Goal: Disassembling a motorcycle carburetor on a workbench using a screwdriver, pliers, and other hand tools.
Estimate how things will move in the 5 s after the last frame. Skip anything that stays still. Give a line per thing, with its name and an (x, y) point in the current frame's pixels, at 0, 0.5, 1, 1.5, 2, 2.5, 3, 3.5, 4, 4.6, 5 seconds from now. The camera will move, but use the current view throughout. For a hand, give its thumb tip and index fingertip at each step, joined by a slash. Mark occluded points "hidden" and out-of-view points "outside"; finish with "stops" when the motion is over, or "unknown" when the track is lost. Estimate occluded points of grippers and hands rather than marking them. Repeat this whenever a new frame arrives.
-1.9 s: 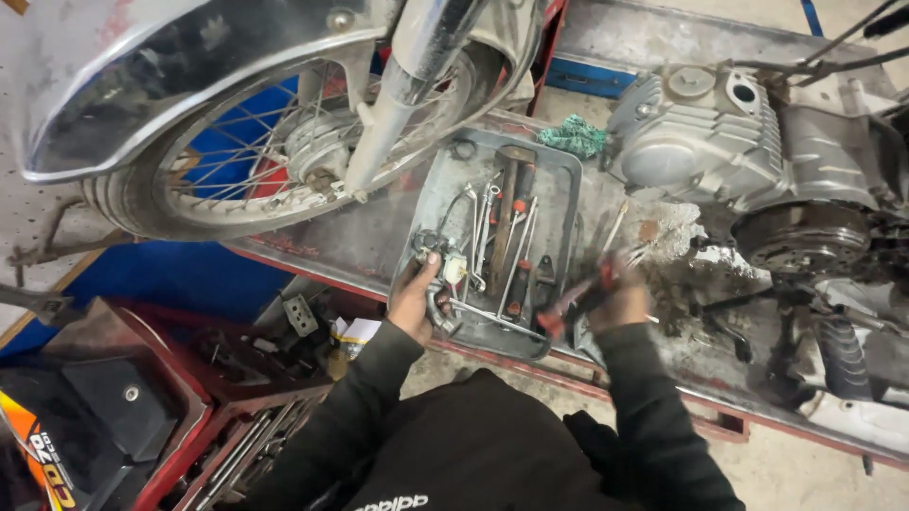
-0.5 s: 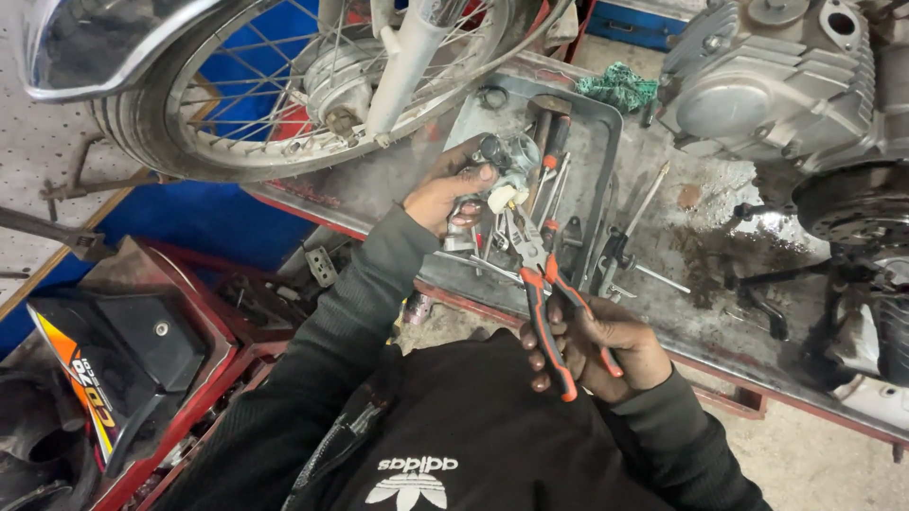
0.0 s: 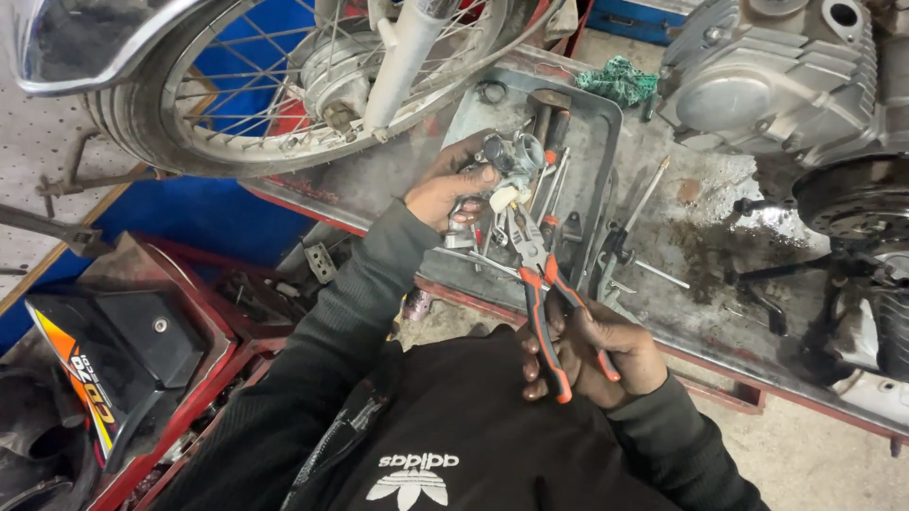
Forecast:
metal carburetor with white float: (508, 168) (508, 169) (497, 167) (492, 197) (497, 197) (497, 193) (492, 192) (491, 194) (487, 194) stops
pliers with orange and black handles: (544, 284) (544, 280) (554, 252) hidden hidden hidden hidden hidden hidden hidden hidden
left hand: (496, 172)/(498, 158) (497, 171)/(502, 151) (504, 163)/(494, 157) (496, 171)/(491, 182) (505, 179)/(497, 193) (502, 178)/(495, 189) (495, 178)/(488, 189) (492, 181)/(486, 194) (491, 179)/(484, 194) stops
right hand: (586, 307)/(556, 325) (571, 283)/(564, 326) (556, 303)/(576, 279) (541, 237)/(563, 229) (515, 222)/(524, 211) (519, 211)/(528, 213) (515, 217)/(519, 208) (516, 209)/(523, 209) (509, 212)/(521, 206) (510, 209)/(514, 215) (514, 215)/(519, 209)

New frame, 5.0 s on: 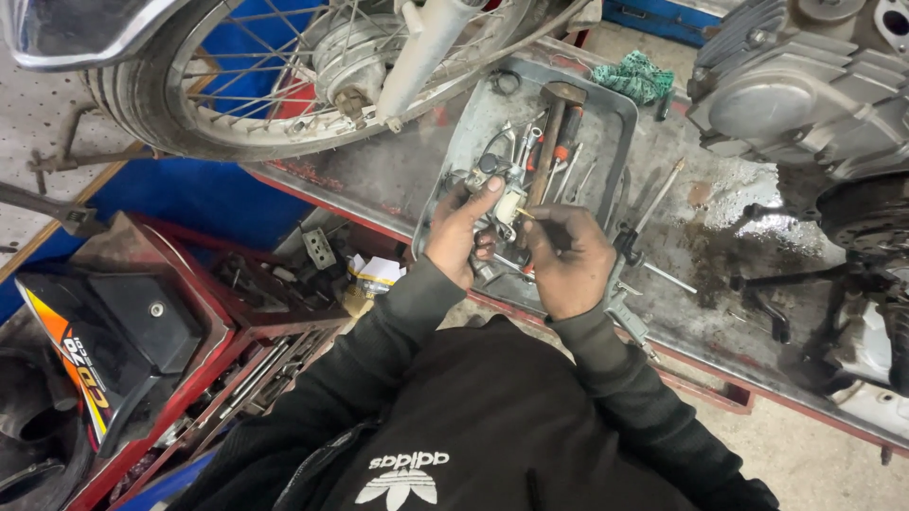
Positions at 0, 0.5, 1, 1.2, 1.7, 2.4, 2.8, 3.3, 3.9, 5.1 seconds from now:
metal carburetor with white float: (500, 193) (483, 183) (476, 182) (469, 180) (419, 181) (427, 194) (461, 186) (494, 167) (499, 166) (494, 172)
pliers with orange and black handles: hidden (536, 260) (536, 260) (536, 260) (536, 260) (550, 237) (577, 221) (555, 264) (548, 272) (538, 273)
small brass jet: (524, 213) (543, 209) (546, 204) (545, 204) (496, 217) hidden hidden hidden hidden hidden
left hand: (503, 180)/(494, 193) (482, 167)/(476, 182) (475, 164)/(471, 181) (464, 164)/(463, 181) (406, 163)/(411, 179) (416, 173)/(417, 194) (455, 163)/(457, 181) (495, 153)/(488, 163) (489, 159)/(493, 154) (487, 173)/(487, 166)
right hand: (532, 218)/(538, 212) (545, 218)/(556, 207) (555, 208)/(553, 209) (553, 206)/(549, 211) (503, 212)/(507, 204) (568, 256)/(595, 222) (582, 248)/(592, 240) (555, 311)/(539, 301) (580, 308)/(561, 319) (542, 312)/(547, 321)

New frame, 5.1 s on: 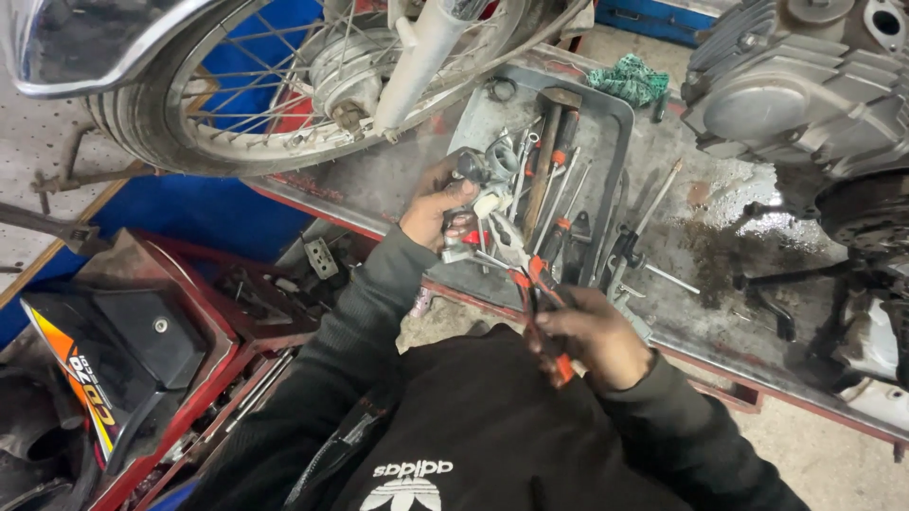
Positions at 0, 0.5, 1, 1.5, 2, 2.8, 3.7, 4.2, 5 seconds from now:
pliers with orange and black handles: (533, 278) (531, 271) (528, 271) (532, 274) (540, 255) (530, 278) (541, 255) (534, 274) (555, 259)
left hand: (480, 180)/(480, 172) (475, 164)/(466, 168) (471, 170)/(477, 160) (470, 176)/(471, 169) (472, 161)/(466, 159) (467, 181)/(472, 173) (490, 164)/(480, 165) (474, 171)/(477, 163) (484, 169)/(472, 173)
right hand: (539, 317)/(544, 325) (528, 299)/(521, 294) (559, 291)/(540, 310) (558, 291)/(549, 314) (545, 303)/(554, 289) (561, 300)/(547, 326) (541, 297)/(558, 274) (569, 293)/(546, 315) (542, 285)/(560, 278)

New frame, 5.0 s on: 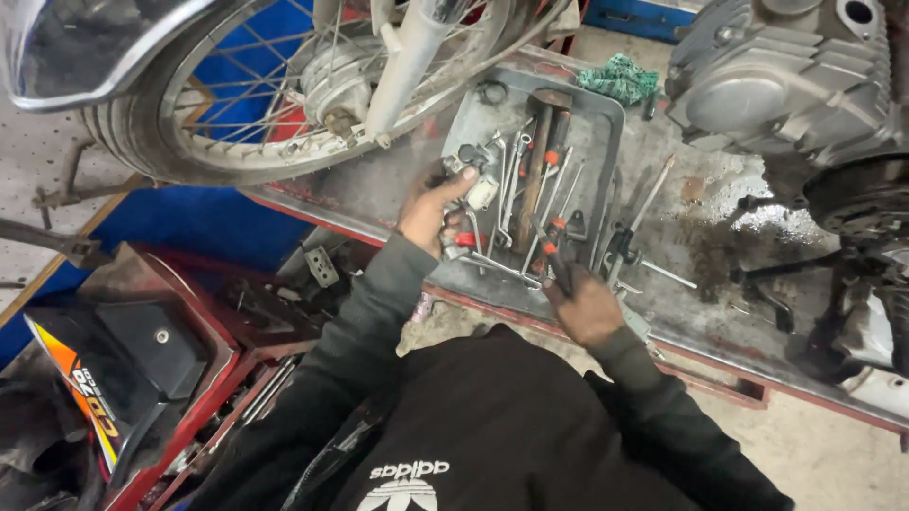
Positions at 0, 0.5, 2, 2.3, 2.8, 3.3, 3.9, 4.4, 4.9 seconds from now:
metal carburetor with white float: (477, 179) (507, 197) (507, 213) (512, 216) (537, 195) (645, 225) (714, 311) (719, 335) (685, 284)
pliers with orange and black handles: (554, 258) hidden (557, 242) (555, 240) (603, 285) (707, 389) outside (784, 494) outside
left hand: (479, 171)/(468, 175) (509, 182)/(503, 196) (516, 189)/(502, 204) (519, 197)/(502, 208) (543, 178)/(532, 183) (649, 222)/(636, 207) (716, 313)/(703, 287) (742, 343)/(718, 303) (683, 283)/(672, 261)
right hand: (542, 285)/(560, 277) (525, 227)/(532, 222) (564, 257)/(581, 254) (548, 259)/(561, 262) (589, 330)/(599, 344) (711, 404)/(658, 414) (780, 506)/outside (694, 478)/(723, 461) (767, 482)/(712, 497)

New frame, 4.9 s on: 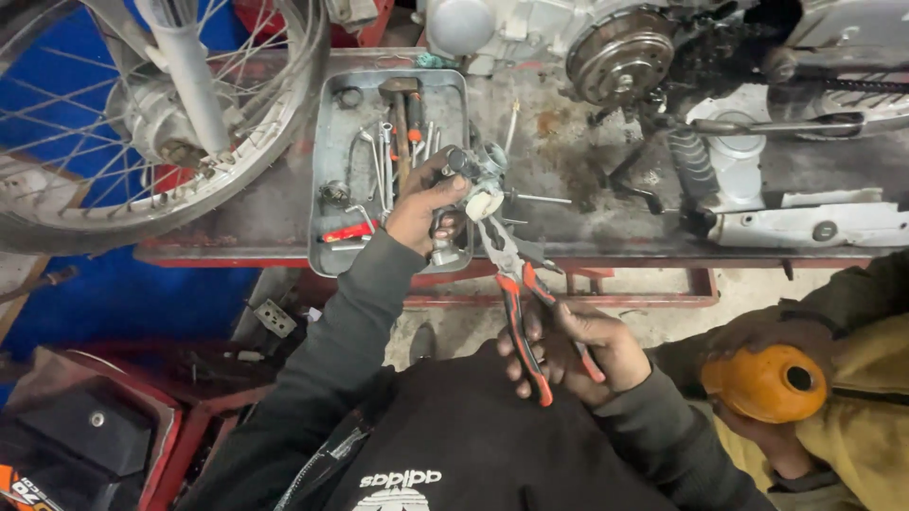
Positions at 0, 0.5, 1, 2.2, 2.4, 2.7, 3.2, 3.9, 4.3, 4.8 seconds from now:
metal carburetor with white float: (477, 182) (445, 168) (398, 166) (363, 171) (372, 184) (384, 182) (383, 184) (367, 182) (321, 182) (295, 224)
pliers with orange and black handles: (523, 288) (476, 255) (417, 253) (450, 226) (422, 208) stops
thin brass jet: hidden hidden hidden hidden hidden hidden (379, 199) (363, 199) (366, 194) (333, 203)
left hand: (467, 179)/(466, 168) (418, 159)/(419, 152) (367, 152)/(377, 146) (333, 152)/(343, 154) (340, 161)/(356, 168) (357, 163)/(367, 171) (353, 166)/(364, 179) (330, 165)/(344, 176) (270, 161)/(301, 176) (249, 211)/(275, 219)
right hand: (556, 303)/(532, 336) (471, 297)/(475, 300) (429, 260)/(424, 292) (437, 256)/(454, 252) (421, 225)/(439, 214) (379, 199)/(390, 195) (379, 207)/(384, 194) (368, 204)/(369, 195) (375, 197)/(380, 192) (336, 201)/(339, 193)

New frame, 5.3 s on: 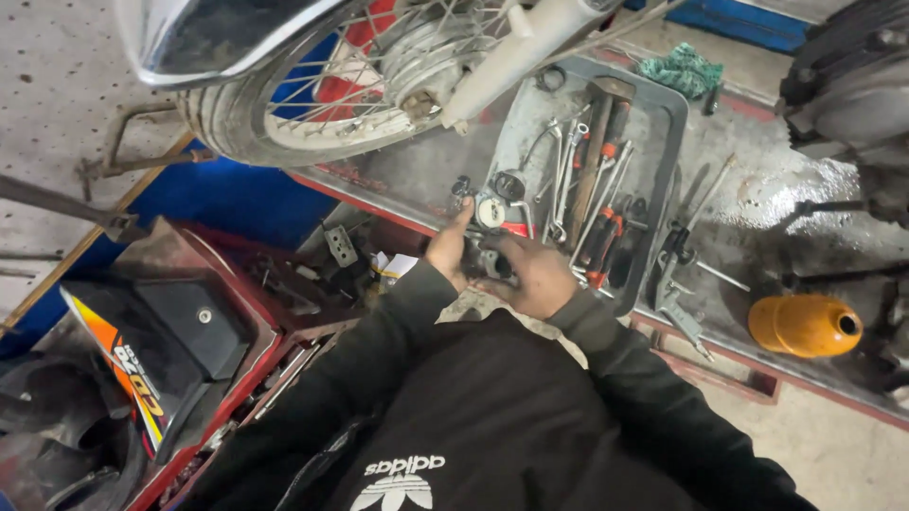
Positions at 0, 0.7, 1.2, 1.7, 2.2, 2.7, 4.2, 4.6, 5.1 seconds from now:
metal carburetor with white float: (484, 216) (549, 233) (511, 214) (513, 212) (514, 213) (514, 213) (514, 213) (514, 213) hidden
small red tube: (514, 229) (505, 221) (443, 191) (436, 199) (436, 199) (436, 199) (436, 199) (436, 199) hidden
large silver ring spanner: hidden hidden hidden hidden hidden hidden (817, 300) (806, 322) outside
left hand: (473, 194)/(483, 215) (483, 239)/(486, 223) (459, 222)/(439, 206) (472, 239)/(462, 223) (485, 229)/(477, 216) (591, 250)/(596, 238) (775, 303)/(767, 297) (757, 211)/(742, 201) outside
right hand: (477, 282)/(488, 245) (530, 277)/(541, 247) (506, 261)/(506, 249) (507, 271)/(518, 249) (550, 282)/(554, 270) (759, 281)/(708, 257) (819, 316)/(797, 315) (821, 284)/(839, 284) outside

